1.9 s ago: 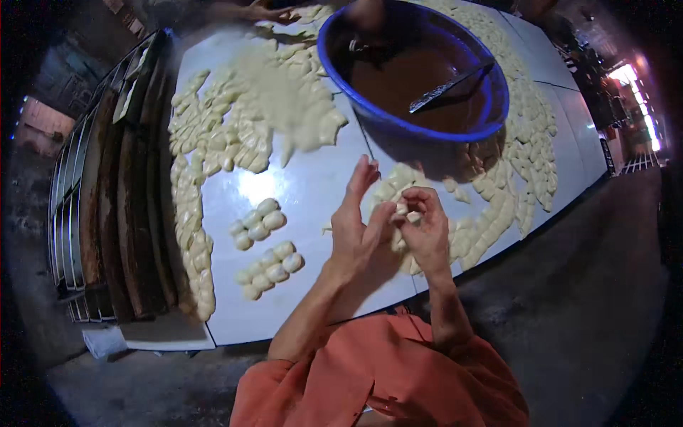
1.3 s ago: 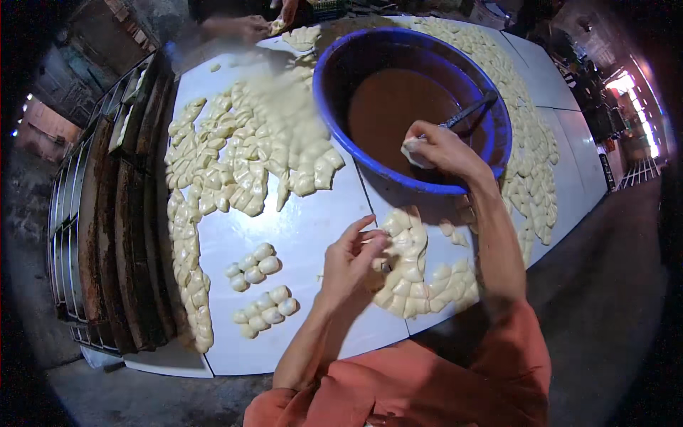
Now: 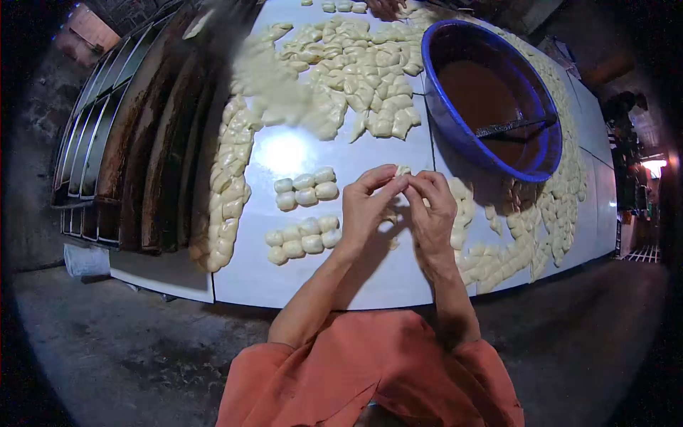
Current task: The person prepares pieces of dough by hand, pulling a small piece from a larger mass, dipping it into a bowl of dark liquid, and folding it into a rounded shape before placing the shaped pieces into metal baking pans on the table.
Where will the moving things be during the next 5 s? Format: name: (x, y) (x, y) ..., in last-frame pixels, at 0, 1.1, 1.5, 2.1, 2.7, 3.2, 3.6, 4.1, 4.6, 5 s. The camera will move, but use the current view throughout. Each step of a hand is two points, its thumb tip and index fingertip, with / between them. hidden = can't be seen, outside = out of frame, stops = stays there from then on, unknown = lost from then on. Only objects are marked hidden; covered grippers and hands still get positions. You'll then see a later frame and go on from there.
small dough piece: (401, 174) (361, 206) (349, 184) stops
small dough piece: hidden hidden hidden hidden hidden (495, 224) (480, 234) (536, 254) (475, 234) (410, 227)
ragged dough scrap: (393, 243) (393, 243) (393, 243) (387, 238) (393, 225) (393, 225) (393, 225) (393, 225) (395, 221) (402, 224)
left hand: (401, 178)/(397, 168) (350, 189)/(359, 184) (342, 191)/(340, 170) (325, 211)/(321, 192) (375, 246)/(377, 226) (451, 239)/(453, 212) (468, 236)/(474, 220) (475, 241)/(494, 227) (381, 230)/(390, 217) (396, 229)/(410, 205)
right hand: (406, 188)/(408, 174) (368, 210)/(371, 187) (366, 180)/(366, 165) (396, 240)/(396, 227) (436, 215)/(443, 200) (500, 225)/(501, 211) (471, 234)/(475, 226) (548, 267)/(544, 248) (471, 230)/(470, 223) (402, 229)/(401, 219)

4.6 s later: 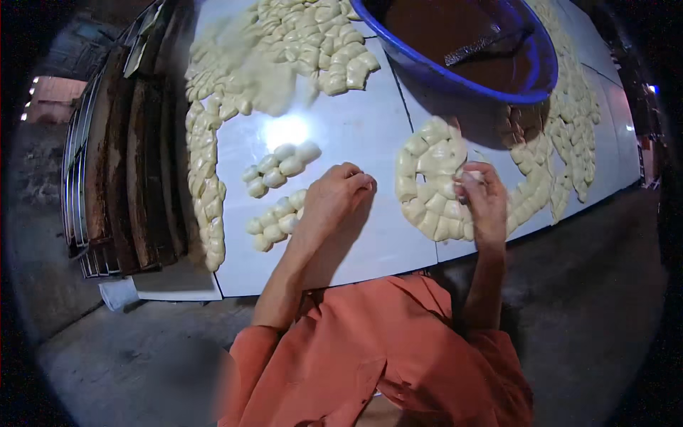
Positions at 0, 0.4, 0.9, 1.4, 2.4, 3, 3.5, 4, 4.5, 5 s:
small dough piece: (471, 178) (388, 185) (432, 179) (412, 172) (446, 74) (405, 99) (331, 115) (316, 138) (292, 160) (297, 139)
ragged dough scrap: (366, 183) (374, 183) (385, 185) hidden hidden hidden (372, 188) stops
left hand: (363, 193)/(369, 177) (373, 190)/(382, 160) (386, 198)/(381, 158) (400, 182)/(395, 146) (408, 149)/(405, 133) (380, 95)/(403, 92) (336, 116)/(336, 106) (317, 134)/(322, 119) (291, 147)/(302, 141) (301, 165)/(290, 139)
right hand: (465, 175)/(463, 166) (377, 189)/(379, 177) (447, 177)/(432, 163) (417, 172)/(419, 162) (441, 75)/(448, 78) (419, 72)/(415, 69) (347, 127)/(345, 113) (332, 144)/(329, 121) (301, 156)/(304, 144) (315, 132)/(317, 124)

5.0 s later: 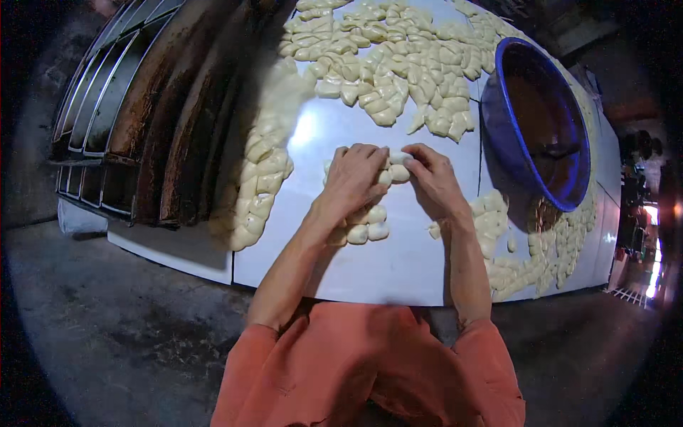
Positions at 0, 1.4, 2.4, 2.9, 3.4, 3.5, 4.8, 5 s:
cluster of shaped dough balls: (357, 224) (354, 223) (340, 225) (111, 82) (144, 79) (144, 86) (133, 86) (133, 86)
cluster of shaped dough balls: (381, 171) (381, 171) (381, 171) (381, 171) (381, 171) (381, 171) (362, 171) (370, 169)
left hand: (384, 181)/(386, 152) (338, 231)/(323, 182) (336, 239)/(327, 223) (127, 107)/(110, 98) (149, 103)/(133, 107) (145, 106)/(131, 105) (349, 194)/(348, 137) (361, 185)/(363, 152)
right hand: (411, 159)/(409, 149) (393, 224)/(403, 176) (349, 228)/(347, 208) (131, 83)/(129, 58) (165, 44)/(158, 46) (167, 44)/(160, 46) (373, 196)/(383, 141) (373, 185)/(380, 151)

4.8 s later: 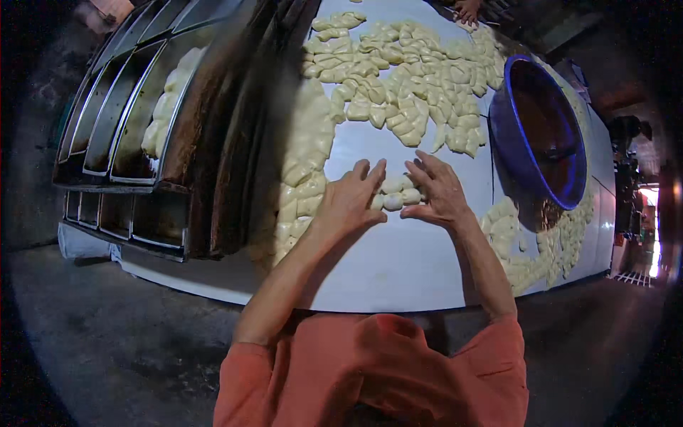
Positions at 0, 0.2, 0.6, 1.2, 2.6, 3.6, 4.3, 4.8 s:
cluster of shaped dough balls: (171, 104) (171, 104) (171, 104) (171, 104) (184, 98) (170, 98) stops
cluster of shaped dough balls: (395, 192) (400, 189) (408, 194) (131, 117) (123, 104) stops
small dough piece: hidden hidden hidden hidden hidden (458, 145) (458, 145) (460, 160)
left hand: (384, 214)/(382, 161) (393, 204)/(392, 174) (399, 208)/(390, 189) (146, 119)/(130, 118) (161, 124)/(168, 113) (344, 270)/(352, 245) (455, 155)/(449, 124) (451, 153)/(451, 131)
right hand: (404, 214)/(411, 163) (403, 204)/(407, 172) (413, 203)/(410, 179) (156, 100)/(148, 88) (190, 133)/(206, 119) (422, 190)/(424, 190) (470, 140)/(481, 139) (479, 160)/(480, 156)

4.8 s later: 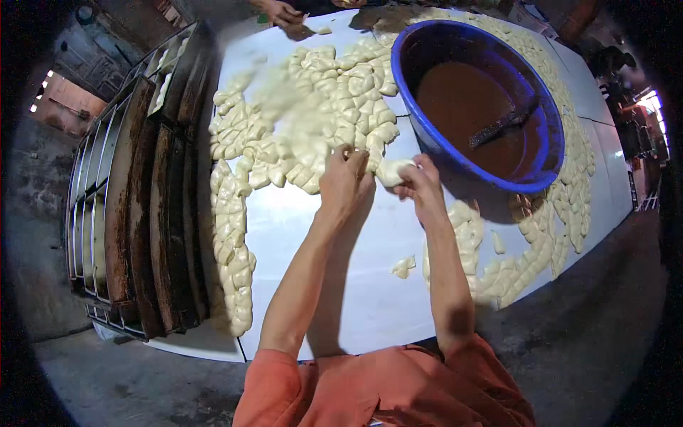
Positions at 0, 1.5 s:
small dough piece: (394, 172) (398, 262)
left hand: (372, 172)/(364, 149) (355, 298)/(337, 266)
right hand: (405, 168)/(409, 161) (396, 276)/(394, 257)

